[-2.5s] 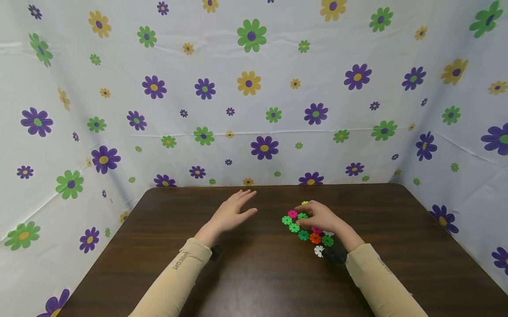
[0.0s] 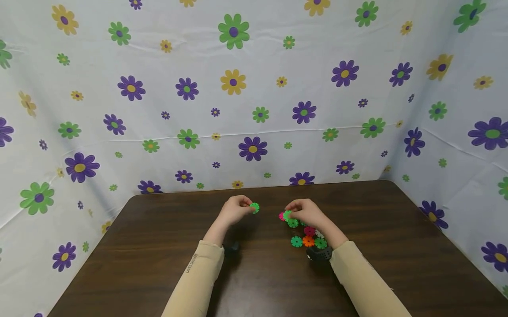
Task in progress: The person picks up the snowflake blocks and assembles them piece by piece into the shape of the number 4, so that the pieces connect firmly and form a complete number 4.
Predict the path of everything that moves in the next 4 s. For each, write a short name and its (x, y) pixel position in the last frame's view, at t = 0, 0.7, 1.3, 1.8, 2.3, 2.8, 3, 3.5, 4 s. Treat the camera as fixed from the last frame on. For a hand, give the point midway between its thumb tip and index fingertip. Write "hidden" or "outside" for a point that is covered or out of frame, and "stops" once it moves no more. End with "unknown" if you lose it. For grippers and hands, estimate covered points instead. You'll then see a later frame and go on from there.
light green snowflake block: (255, 208) (244, 204) (250, 203) (254, 204) (256, 206) (256, 208) stops
light green snowflake block: (287, 216) (274, 204) (265, 203) (262, 203) (263, 204) (261, 205) stops
left hand: (253, 210) (242, 204) (247, 208) (251, 209) (253, 211) (253, 213) (253, 213) (254, 214) (257, 210)
right hand: (288, 215) (274, 202) (267, 201) (264, 202) (264, 202) (264, 204) (263, 204) stops

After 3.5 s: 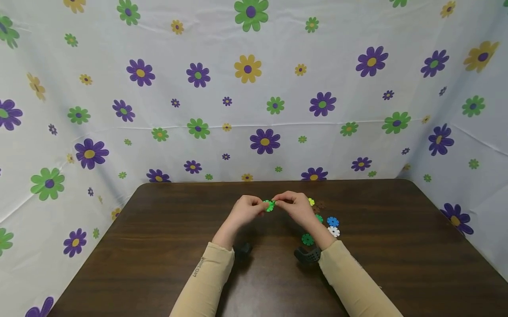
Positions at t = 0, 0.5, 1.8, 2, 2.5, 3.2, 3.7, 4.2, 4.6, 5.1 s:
light green snowflake block: (269, 206) (266, 209) (261, 207) (260, 207) (259, 203) (263, 204) stops
light green snowflake block: (273, 203) (270, 203) (262, 197) (263, 197) (265, 198) (270, 200) stops
pink snowflake block: (294, 214) (294, 214) (294, 214) (294, 212) (292, 210) (284, 192) (278, 194) stops
left hand: (265, 210) (269, 206) (267, 201) (267, 200) (268, 202) (273, 204) stops
right hand: (275, 201) (271, 202) (294, 214) (293, 215) (292, 210) (285, 191) (279, 192) stops

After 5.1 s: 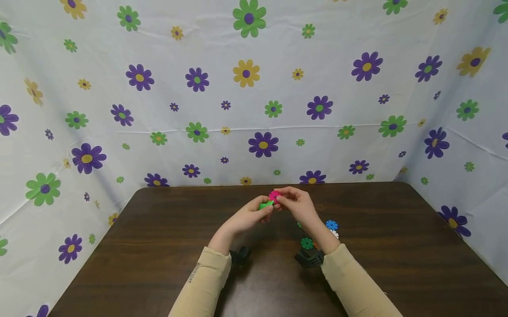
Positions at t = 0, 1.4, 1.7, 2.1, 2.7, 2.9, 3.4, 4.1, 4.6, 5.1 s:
light green snowflake block: (263, 207) (257, 220) (255, 219) (254, 216) (256, 214) (257, 214) (259, 218) stops
light green snowflake block: (269, 203) (263, 213) (260, 213) (258, 211) (260, 208) (260, 207) (262, 214) hidden hidden hidden
pink snowflake block: (275, 196) (269, 205) (267, 203) (264, 199) (266, 199) (266, 199) (268, 201) stops
brown snowflake block: hidden (300, 211) (300, 211) (299, 209) (296, 201) (292, 198) (281, 194) (279, 196) stops
right hand: (276, 195) (301, 207) (301, 210) (299, 211) (295, 202) (291, 198) (284, 192) (281, 194) stops

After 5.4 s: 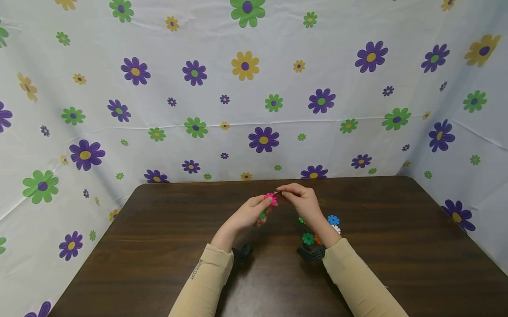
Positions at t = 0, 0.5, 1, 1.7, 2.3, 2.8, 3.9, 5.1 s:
right hand: (280, 191) (279, 192) (276, 192) (301, 188) (309, 199) (307, 202) stops

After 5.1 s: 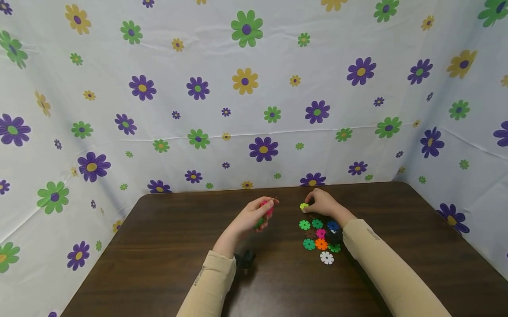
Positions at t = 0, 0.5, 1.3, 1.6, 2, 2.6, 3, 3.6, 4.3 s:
yellow snowflake block: (304, 206) (305, 207) (287, 187) (281, 191) (280, 193) (277, 194) stops
right hand: (306, 210) (305, 211) (288, 184) (282, 188) (280, 190) stops

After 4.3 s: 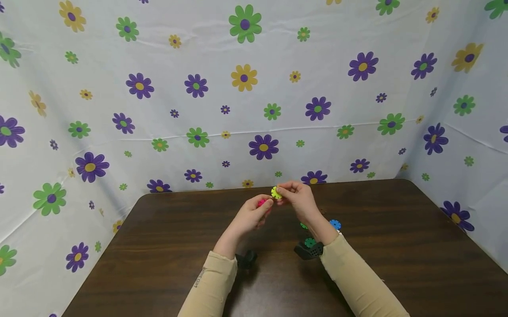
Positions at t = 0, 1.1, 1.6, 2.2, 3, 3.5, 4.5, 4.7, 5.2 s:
brown snowflake block: hidden hidden hidden (322, 207) (321, 203) (290, 185) (282, 187) stops
right hand: (277, 189) (275, 188) (293, 189) (322, 206) (318, 203) (292, 183) (285, 185) stops

